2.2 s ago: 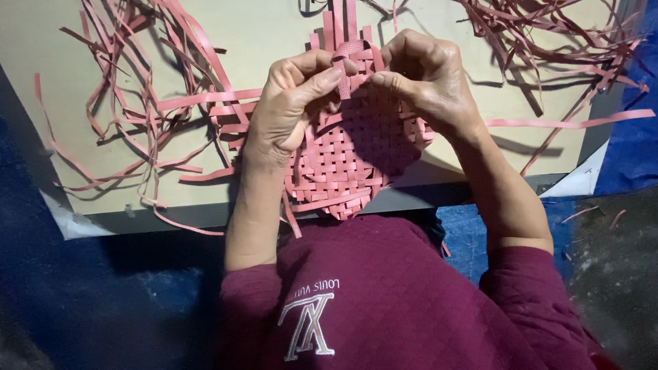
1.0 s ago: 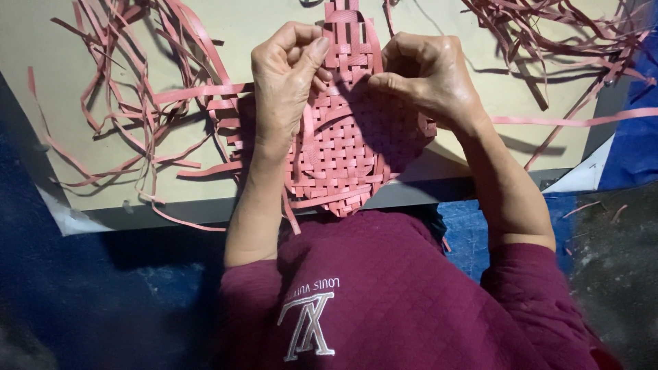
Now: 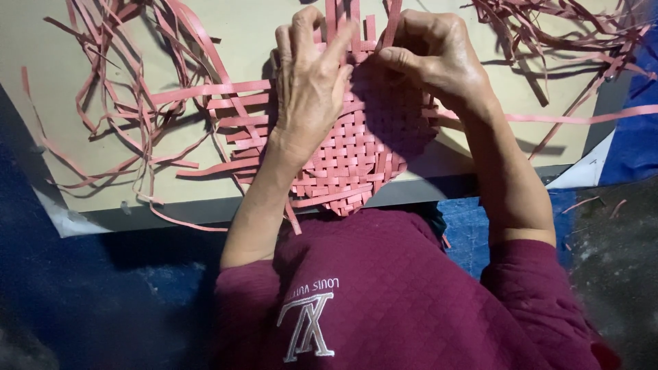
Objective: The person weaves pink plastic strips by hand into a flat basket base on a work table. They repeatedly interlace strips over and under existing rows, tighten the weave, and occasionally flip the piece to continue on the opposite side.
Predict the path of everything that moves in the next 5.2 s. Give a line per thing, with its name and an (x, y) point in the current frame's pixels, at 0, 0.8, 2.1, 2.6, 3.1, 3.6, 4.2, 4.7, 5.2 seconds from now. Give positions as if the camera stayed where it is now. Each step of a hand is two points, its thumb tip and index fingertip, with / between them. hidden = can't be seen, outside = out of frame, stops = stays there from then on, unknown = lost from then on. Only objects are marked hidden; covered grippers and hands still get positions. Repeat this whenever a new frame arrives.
pink woven basket base: (347, 132) (361, 141) (357, 154) (359, 158) (361, 157) (359, 159) stops
left hand: (345, 65)/(350, 24) (373, 78)/(355, 32) (361, 85)/(347, 72) (363, 92)/(351, 82) (365, 91)/(357, 78) (360, 94)/(355, 75) (326, 89)/(330, 38) (338, 96)/(337, 45) (346, 87)/(331, 20)
right hand: (376, 52)/(372, 39) outside/(408, 11) (385, 39)/(386, 39) (376, 61)/(376, 61) (382, 58)/(378, 59) (383, 80)/(376, 74) (402, 43)/(388, 32) (386, 61)/(385, 66) (386, 50)/(383, 50)

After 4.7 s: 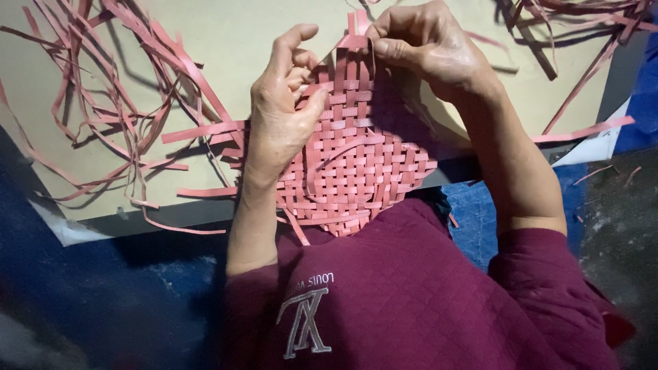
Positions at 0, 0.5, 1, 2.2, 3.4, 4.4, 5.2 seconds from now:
pink woven basket base: (343, 154) (344, 151) (347, 153) (343, 155) (350, 155) (357, 157) (355, 157)
left hand: (322, 88)/(314, 33) (329, 78)/(305, 5) (359, 60)/(365, 39) (336, 101)/(348, 90) (343, 64)/(349, 58) (339, 55)/(356, 58) (345, 70)/(345, 65)
right hand: (370, 46)/(370, 51) (366, 35)/(364, 35) (375, 40)/(375, 38) (358, 40)/(364, 44) (406, 70)/(388, 56) (397, 99)/(402, 61) (404, 94)/(403, 70)

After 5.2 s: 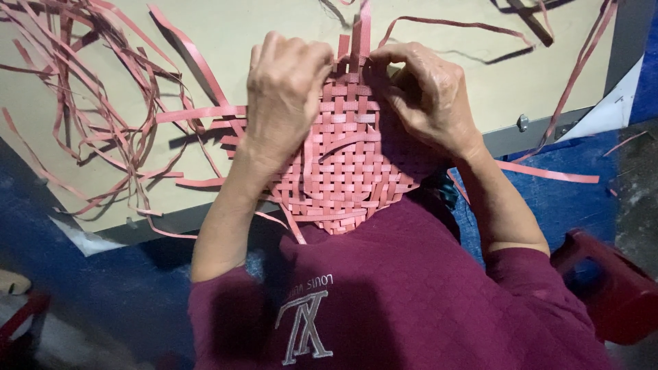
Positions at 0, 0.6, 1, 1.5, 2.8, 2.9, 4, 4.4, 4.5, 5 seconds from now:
left hand: (322, 63)/(320, 58) (311, 64)/(314, 65) (309, 66)/(320, 59) (318, 49)/(326, 53) (319, 80)/(311, 56) (321, 77)/(309, 57) (313, 95)/(311, 74) (290, 105)/(304, 73) (292, 111)/(305, 76) (314, 74)/(316, 76)
right hand: (381, 82)/(374, 56) (386, 83)/(374, 55) (391, 83)/(373, 55) (385, 83)/(369, 57) (359, 50)/(342, 57) (353, 49)/(333, 64) (348, 56)/(334, 61) (338, 66)/(331, 58) (341, 62)/(324, 57) (395, 26)/(384, 10)

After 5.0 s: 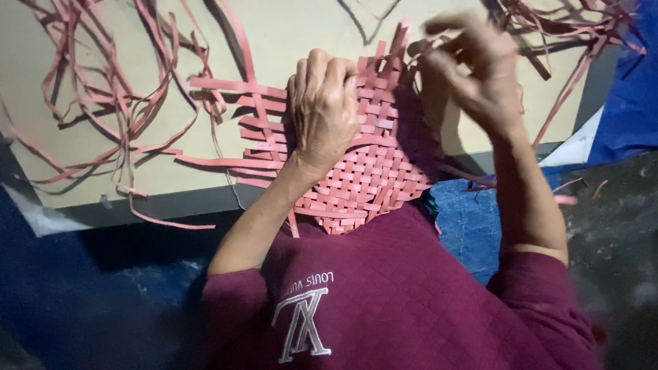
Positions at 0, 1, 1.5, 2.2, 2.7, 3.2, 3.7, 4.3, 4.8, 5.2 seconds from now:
left hand: (342, 76)/(346, 77) (349, 74)/(371, 55) (326, 91)/(364, 69) (351, 107)/(352, 94) (346, 89)/(362, 66) (343, 91)/(356, 60) (377, 56)/(378, 64) (405, 62)/(397, 61) (391, 63)/(382, 71) (387, 65)/(379, 77)
right hand: (431, 43)/(425, 27) (426, 81)/(422, 60) (402, 87)/(406, 69) (404, 84)/(404, 74) (397, 86)/(399, 75) (415, 97)/(431, 69) (413, 94)/(426, 60) (425, 72)/(422, 49) (403, 78)/(400, 78) (398, 97)/(404, 98)

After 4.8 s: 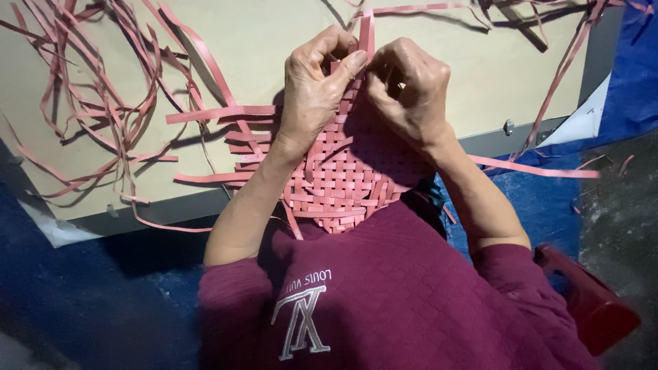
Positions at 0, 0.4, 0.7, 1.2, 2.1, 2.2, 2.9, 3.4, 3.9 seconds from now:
left hand: (366, 52)/(357, 61) (362, 54)/(355, 67) (339, 50)/(341, 45) (340, 66)/(353, 65) (355, 67)/(359, 55) (355, 67)/(357, 59) (355, 74)/(350, 57) (358, 70)/(358, 67) (363, 75)/(357, 71)
right hand: (381, 66)/(378, 66) (379, 86)/(385, 86) (418, 63)/(401, 33) (359, 91)/(371, 60) (379, 76)/(371, 65) (389, 70)/(373, 56) (363, 86)/(369, 78) (367, 88)/(375, 76) (370, 84)/(378, 81)

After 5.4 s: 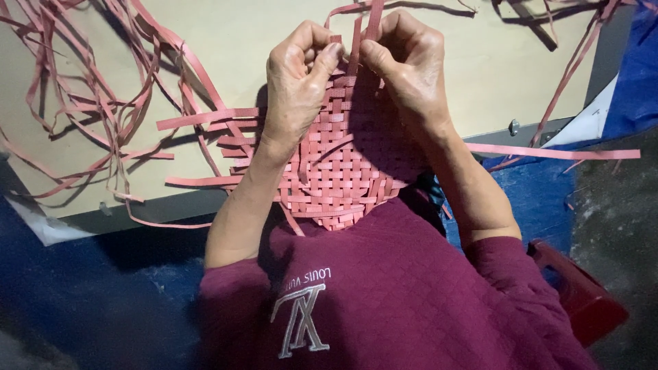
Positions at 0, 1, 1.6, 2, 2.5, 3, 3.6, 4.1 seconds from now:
pink woven basket base: (337, 146) (334, 134) (336, 131) (340, 133) (337, 137) stops
left hand: (340, 42)/(340, 55) (335, 42)/(340, 15) (331, 35)/outside (355, 38)/(349, 7) (348, 42)/(333, 24) (360, 47)/(342, 46) (362, 53)/(350, 52) (321, 43)/(331, 24)
right hand: (355, 40)/(368, 46) (365, 17)/(375, 15) (353, 32)/(354, 13) (370, 28)/(370, 2) (381, 66)/(357, 51) (377, 51)/(366, 32) (362, 54)/(374, 58) (370, 49)/(381, 61)

